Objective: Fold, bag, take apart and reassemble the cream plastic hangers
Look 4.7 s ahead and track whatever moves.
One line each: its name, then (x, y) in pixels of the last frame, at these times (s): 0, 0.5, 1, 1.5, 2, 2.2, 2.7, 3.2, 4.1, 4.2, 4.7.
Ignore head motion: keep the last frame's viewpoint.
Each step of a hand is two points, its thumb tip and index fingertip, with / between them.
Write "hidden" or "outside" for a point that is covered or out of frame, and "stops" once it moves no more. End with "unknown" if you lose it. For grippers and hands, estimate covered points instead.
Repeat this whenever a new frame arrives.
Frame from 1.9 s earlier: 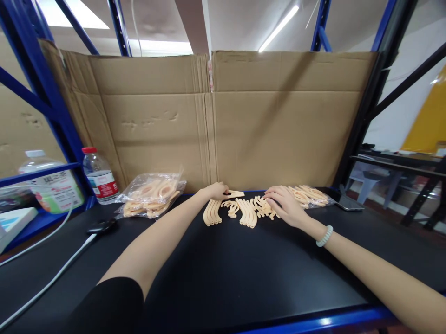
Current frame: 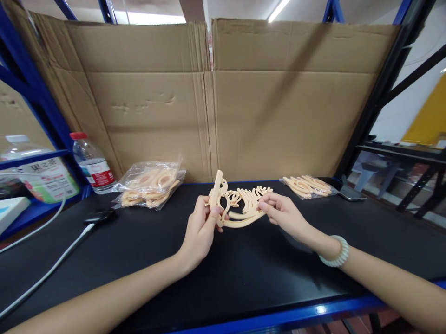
cream folding plastic hanger: (226, 206) (251, 218) (237, 238) (240, 247) (241, 246) (242, 251) (217, 231) (226, 232) (233, 228) stops
small cream hanger clip: hidden hidden hidden hidden hidden hidden (275, 182) (272, 193) hidden hidden hidden
left hand: (222, 205)/(219, 208) (244, 227)/(244, 219) (246, 228)/(244, 235) (243, 232)/(238, 246) (245, 232)/(239, 245) (247, 228)/(240, 245) (230, 206)/(237, 211) (228, 206)/(237, 204) (235, 215)/(236, 212) stops
right hand: (257, 202)/(260, 209) (256, 210)/(259, 208) (248, 223)/(245, 226) (254, 236)/(247, 238) (254, 238)/(253, 244) (255, 246)/(253, 250) (279, 190)/(272, 184) (270, 191)/(266, 190) (264, 202)/(255, 194) stops

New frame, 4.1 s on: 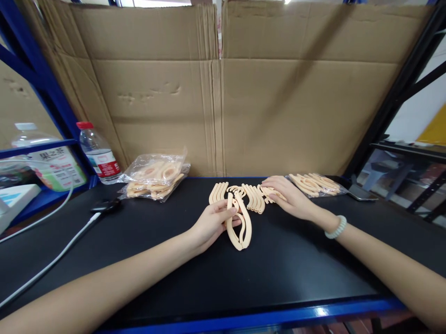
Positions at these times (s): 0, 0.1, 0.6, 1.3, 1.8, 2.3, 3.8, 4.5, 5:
curved cream hanger arm: hidden hidden hidden hidden (262, 209) (281, 180) hidden hidden hidden
row of cream hanger arms: (255, 199) (255, 199) (255, 199) (255, 199) (255, 199) (255, 199) (251, 193) (253, 185) (255, 190)
left hand: (240, 210)/(241, 207) (239, 210)/(241, 207) (239, 210)/(241, 208) (241, 206)/(240, 205) (236, 204)/(240, 212) (231, 201)/(237, 209) (232, 201)/(236, 209) (237, 200)/(239, 209) (244, 216)/(243, 207)
right hand: (270, 198)/(261, 190) (272, 199)/(263, 191) (270, 201)/(261, 192) (250, 244)/(244, 239) (255, 230)/(255, 237) (271, 201)/(267, 202) (257, 230)/(246, 210) (256, 220)/(244, 203) (249, 239)/(244, 232)

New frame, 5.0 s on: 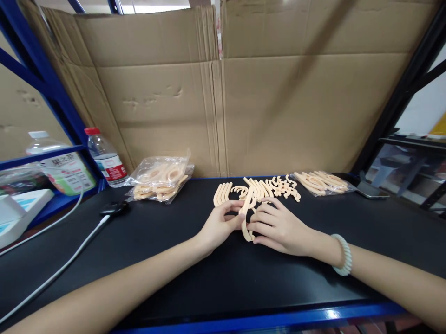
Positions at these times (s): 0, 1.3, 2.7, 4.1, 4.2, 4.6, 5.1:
cream folding plastic hanger: (246, 215) (246, 217) (234, 243) (240, 223) (240, 223) (237, 222) (240, 225)
left hand: (249, 216)/(248, 207) (244, 215)/(244, 208) (245, 218)/(243, 230) (228, 196)/(226, 203) (231, 196)/(227, 204) (228, 196)/(224, 196) (252, 232)/(252, 231)
right hand: (255, 239)/(250, 232) (261, 214)/(249, 202) (255, 221)/(263, 236) (256, 245)/(241, 230) (256, 240)/(243, 228) (255, 236)/(254, 231) (255, 232)/(257, 229)

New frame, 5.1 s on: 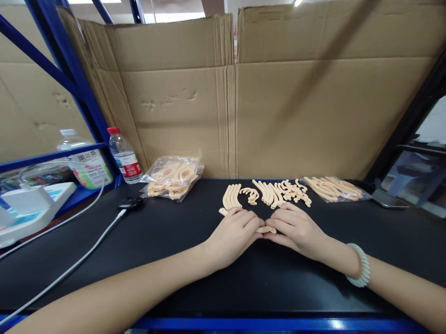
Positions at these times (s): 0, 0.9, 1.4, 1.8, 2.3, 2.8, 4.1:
cream hanger hook: (266, 207) (274, 213) (274, 211) (273, 209) (258, 196) (245, 187) hidden
curved cream hanger arm: hidden hidden (219, 188) (224, 198) (225, 185) stops
left hand: (263, 233)/(263, 232) (261, 237)/(257, 245) (229, 204)/(231, 205) (223, 205)/(232, 206) (250, 227)/(249, 206) unknown
right hand: (266, 233)/(268, 231) (264, 247)/(270, 243) (272, 214)/(271, 217) (272, 214)/(269, 213) (258, 201)/(254, 197) (247, 197)/(245, 198) (290, 198)/(282, 188)

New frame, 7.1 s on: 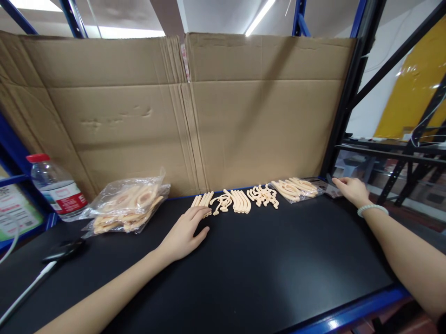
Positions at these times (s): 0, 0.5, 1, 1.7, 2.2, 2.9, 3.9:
curved cream hanger arm: (195, 202) (195, 202) (195, 202) (195, 202) (195, 202) (196, 203) (187, 208)
cream hanger hook: hidden hidden hidden hidden hidden (224, 201) (214, 200)
smartphone in pink case: (334, 190) (333, 187) (326, 182) (327, 182) (327, 185) (327, 192) (327, 192)
left hand: (207, 227)/(213, 213) (207, 227)/(212, 213) (207, 226)/(212, 212) (207, 226)/(213, 213) (207, 227)/(212, 213) (203, 224)/(205, 208) (191, 217)/(193, 220)
right hand: (334, 178)/(336, 183) (326, 189)/(333, 186) (332, 191)/(338, 172) (331, 191)/(338, 172) unknown

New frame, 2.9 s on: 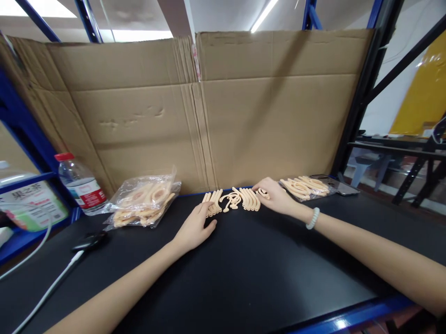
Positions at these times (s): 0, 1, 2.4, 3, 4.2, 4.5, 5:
curved cream hanger arm: (206, 199) (195, 205) (214, 225) (219, 229) (210, 218) stops
cream hanger hook: (233, 198) (226, 197) (241, 216) (239, 219) (226, 209) stops
curved cream hanger arm: hidden hidden hidden hidden hidden (245, 199) (258, 195)
left hand: (214, 220)/(215, 205) (202, 213)/(204, 216) (233, 227)/(224, 227) (236, 231)/(226, 231) (236, 224)/(229, 221) stops
right hand: (258, 193)/(253, 192) (230, 193)/(229, 195) (238, 222)/(238, 222) (235, 223)/(239, 226) (244, 208)/(238, 207) (245, 206)/(238, 211) (254, 188)/(251, 186)

